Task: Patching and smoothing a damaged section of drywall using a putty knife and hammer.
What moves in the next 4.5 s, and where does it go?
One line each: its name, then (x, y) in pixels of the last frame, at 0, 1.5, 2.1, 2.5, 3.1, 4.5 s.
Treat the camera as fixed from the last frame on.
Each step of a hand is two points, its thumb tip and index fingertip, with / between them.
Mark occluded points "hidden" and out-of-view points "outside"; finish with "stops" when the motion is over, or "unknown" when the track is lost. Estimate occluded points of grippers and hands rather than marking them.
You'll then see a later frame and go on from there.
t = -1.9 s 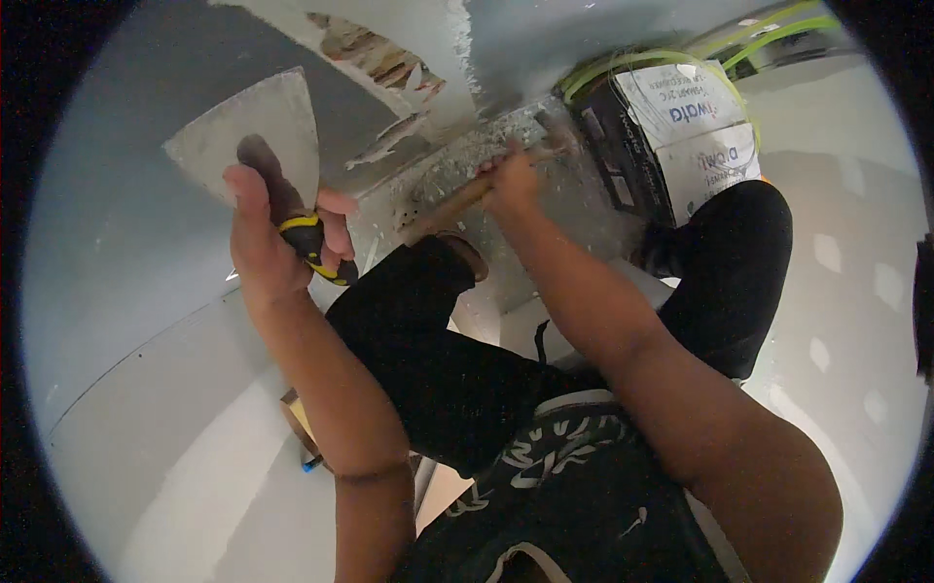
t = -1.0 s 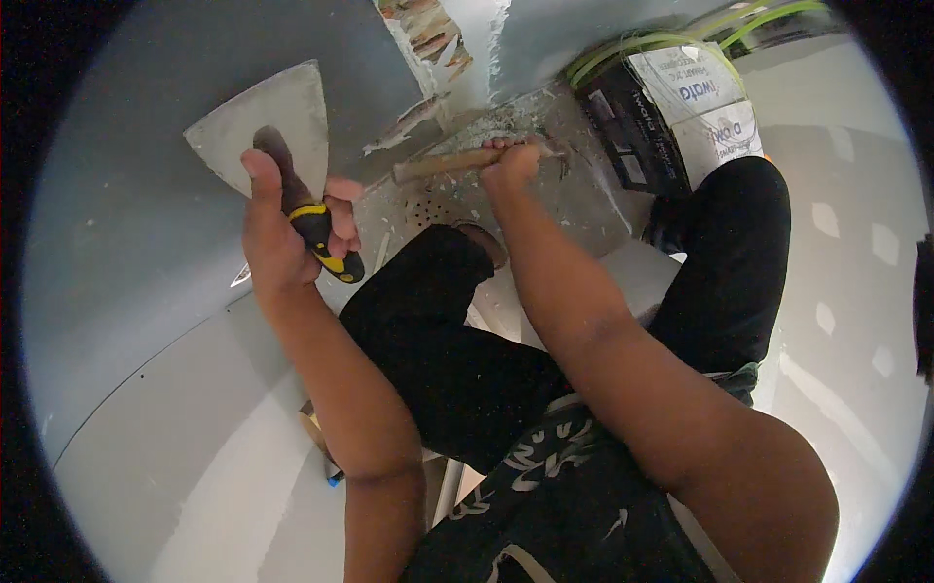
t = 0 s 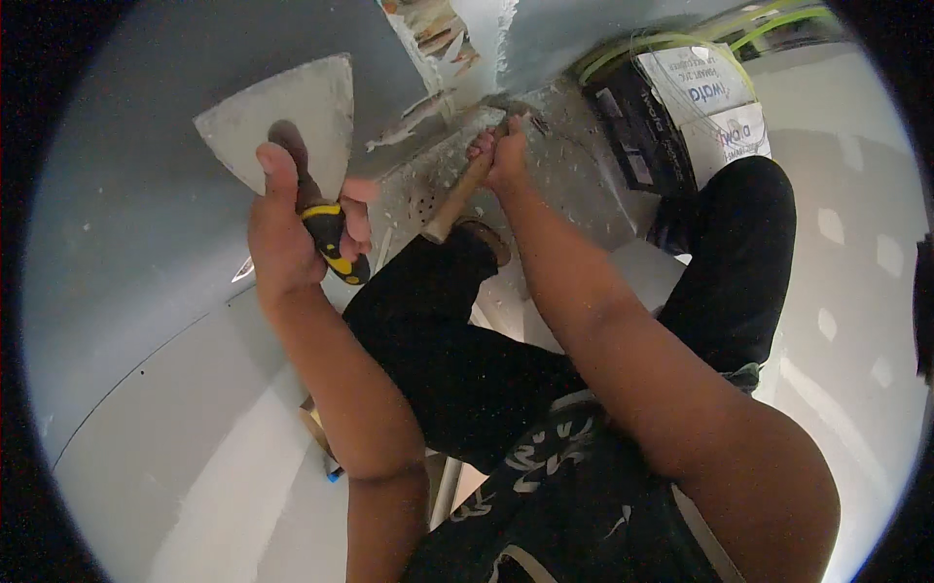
putty knife with black and yellow handle: (293, 162) (299, 171) (296, 174) (300, 176) (293, 192) (308, 194)
claw hammer with wooden handle: (480, 165) (470, 165) (456, 150) (456, 160) (468, 145) (460, 165)
left hand: (249, 152)/(351, 186) (260, 154)/(358, 198) (255, 156)/(360, 203) (258, 157)/(355, 206) (258, 168)/(350, 213) (273, 168)/(363, 214)

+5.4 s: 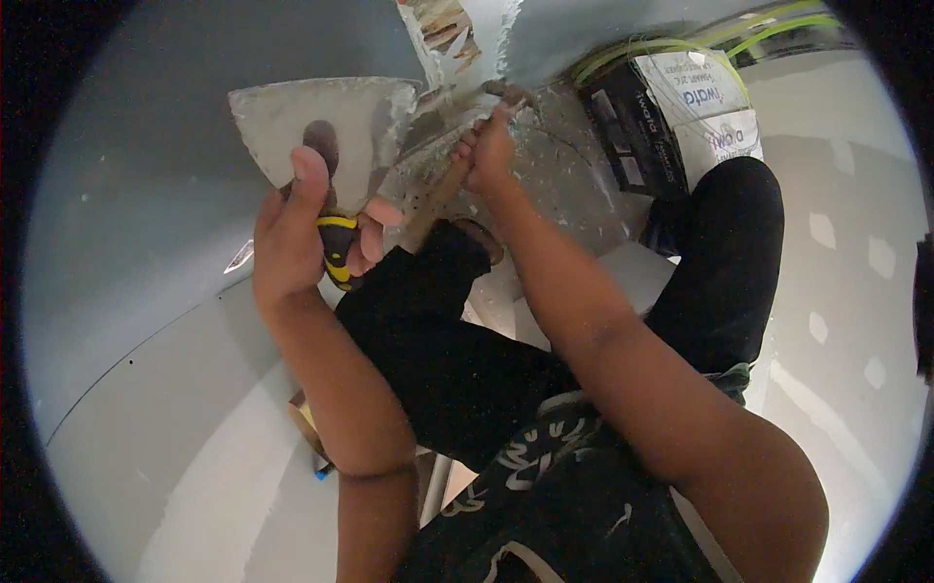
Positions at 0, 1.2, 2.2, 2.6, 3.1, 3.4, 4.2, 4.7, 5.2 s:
putty knife with black and yellow handle: (324, 169) (325, 181) (434, 131) (497, 129) (476, 182) (487, 163) (454, 122) (459, 120) (445, 124)
claw hammer with wooden handle: (461, 165) (470, 154) (591, 186) stops
left hand: (293, 143)/(366, 174) (304, 147)/(363, 179) (466, 125)/(441, 158) (505, 129)/(504, 146) (481, 137)/(465, 161) (467, 104)/(449, 119) (465, 113)/(448, 121) (478, 117)/(463, 127) (478, 131)/(467, 141)
right hand: (511, 101)/(481, 123) (513, 101)/(484, 123) (581, 187)/(585, 181) (539, 147)/(534, 142) (472, 143)/(456, 146) (480, 161)/(470, 162) (454, 110)/(439, 113) (462, 104)/(447, 108) (451, 118)/(433, 122)

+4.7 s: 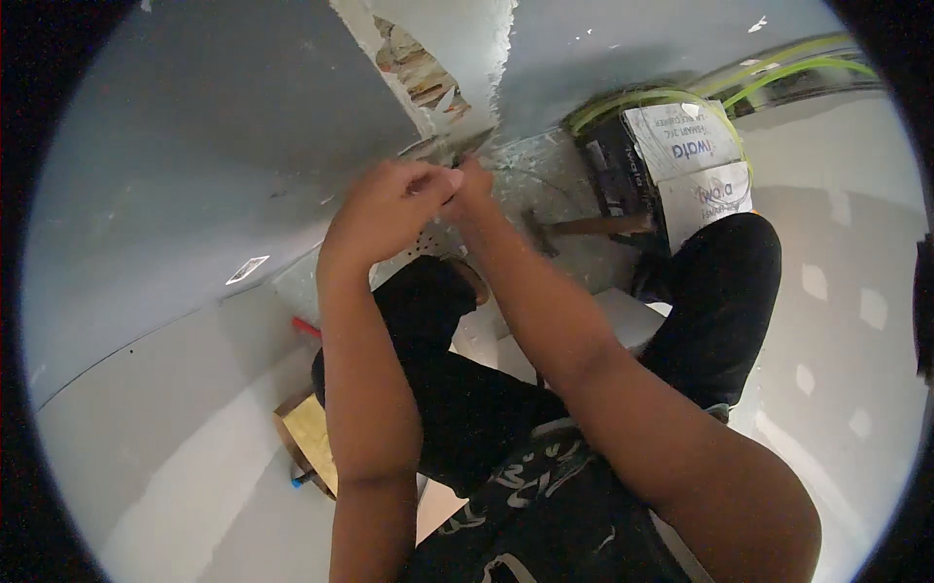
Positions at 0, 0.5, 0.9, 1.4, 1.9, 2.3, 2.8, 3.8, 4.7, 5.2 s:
putty knife with black and yellow handle: (463, 156) (450, 158) (457, 152) (444, 231) (503, 184) (472, 213) (475, 167) (468, 187) (488, 190) (470, 193)
left hand: (467, 166)/(457, 171) (466, 179)/(458, 185) (473, 178)/(461, 185) (489, 169)/(473, 180) (468, 172)/(450, 187) (456, 180)/(444, 186) (456, 176)/(446, 179) (451, 179)/(443, 189) (482, 164)/(466, 180) (470, 170)/(454, 192)
right hand: (468, 141)/(453, 143) (456, 153)/(439, 155) (444, 158)/(423, 164) (472, 177)/(449, 181) (500, 172)/(490, 178) (458, 218)/(471, 219) (452, 184)/(463, 178) (444, 190)/(451, 180) (467, 195)/(481, 186) (441, 189)/(451, 181)

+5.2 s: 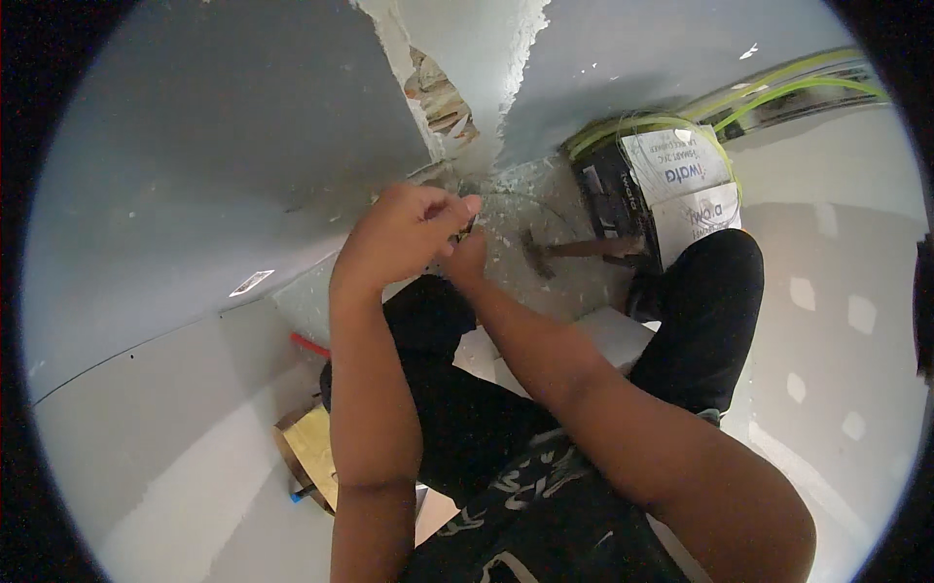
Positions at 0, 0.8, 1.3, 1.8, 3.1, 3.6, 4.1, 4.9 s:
putty knife with black and yellow handle: (468, 219) (481, 181) (464, 202) (465, 225) (525, 317) (495, 257) (519, 255) hidden
left hand: (475, 199)/(458, 219) (474, 204)/(452, 230) (470, 209)/(449, 238) (460, 214)/(441, 245) (520, 295)/(518, 293) (497, 275)/(480, 265) (525, 274)/(506, 265) unknown
right hand: (441, 215)/(450, 207) (447, 193)/(460, 188) (438, 219)/(449, 209) (441, 225)/(459, 216) (557, 317)/(549, 282) (661, 317)/(652, 264) (599, 262)/(594, 231) (616, 281)/(603, 242)

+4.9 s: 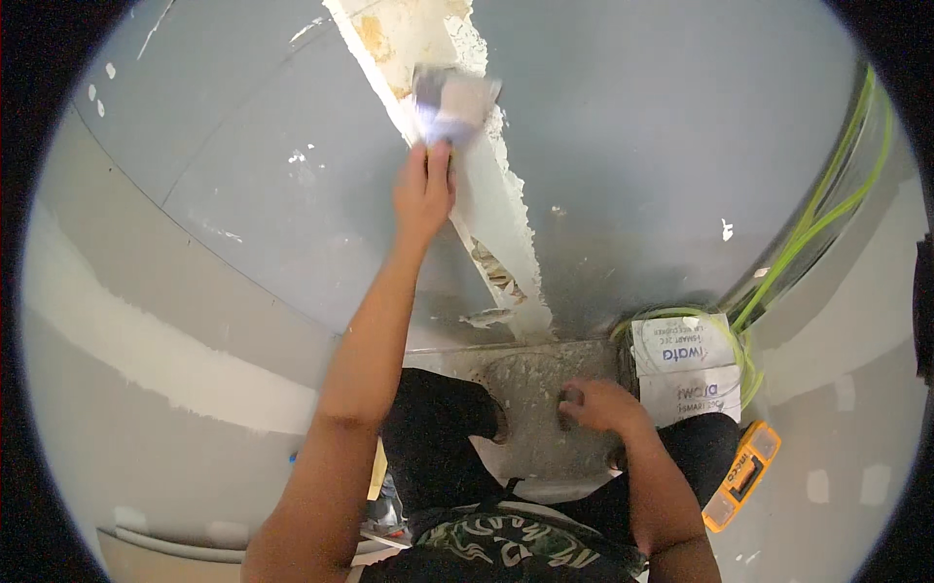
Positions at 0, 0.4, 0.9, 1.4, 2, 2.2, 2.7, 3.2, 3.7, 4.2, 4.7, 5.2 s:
putty knife with black and yellow handle: (448, 122) (444, 218) (475, 144) (467, 187) (409, 186) (501, 172) (557, 283) (422, 205) (535, 172) (407, 205) (515, 167) (506, 140)
left hand: (448, 153)/(447, 168) (438, 229)/(443, 246) (472, 164)/(465, 180) (451, 200)/(440, 204) (399, 200)/(392, 204) (490, 183)/(474, 179) (540, 314)/(537, 296) (397, 245)/(395, 233) (505, 188)/(476, 187) (387, 229)/(371, 229) (482, 194)/(461, 200) (477, 180)/(466, 196)
right hand: (567, 404)/(572, 381) (582, 402)/(586, 380) (577, 401)/(582, 379) (573, 410)/(577, 389) (566, 405)/(572, 389) (568, 407)/(573, 389) (585, 389)/(590, 369) (574, 406)/(579, 385) (578, 406)/(579, 384) (584, 409)/(585, 382) (592, 403)/(595, 378) (580, 414)/(583, 390)

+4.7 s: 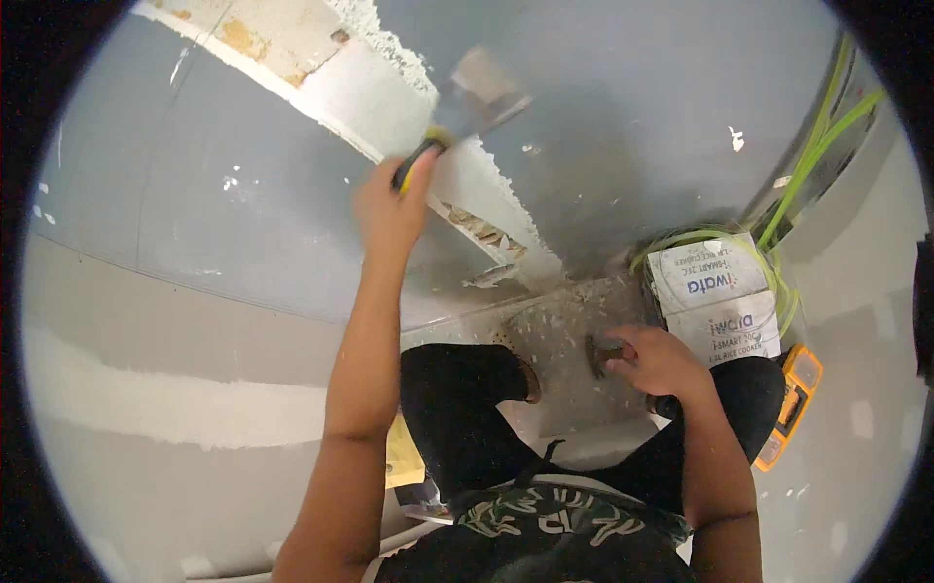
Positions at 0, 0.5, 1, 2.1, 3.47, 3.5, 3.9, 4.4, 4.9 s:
putty knife with black and yellow handle: (463, 112) (443, 85) (485, 212) (465, 160) (584, 286) (589, 282) (626, 307) (490, 145) outside
left hand: (431, 155)/(412, 166) (420, 141)/(418, 160) (485, 239)/(492, 253) (464, 198)/(479, 210) (573, 314)/(569, 325) (580, 313)/(575, 320) (610, 367)/(608, 339) (548, 329)/(549, 315) (563, 341)/(562, 323)
right hand: (614, 363)/(614, 332) (603, 376)/(603, 346) (609, 371)/(609, 336) (601, 366)/(601, 337) (613, 339)/(616, 316) (615, 334)/(617, 314) (597, 319)/(612, 292) (504, 189)/(504, 121) (259, 6)/outside

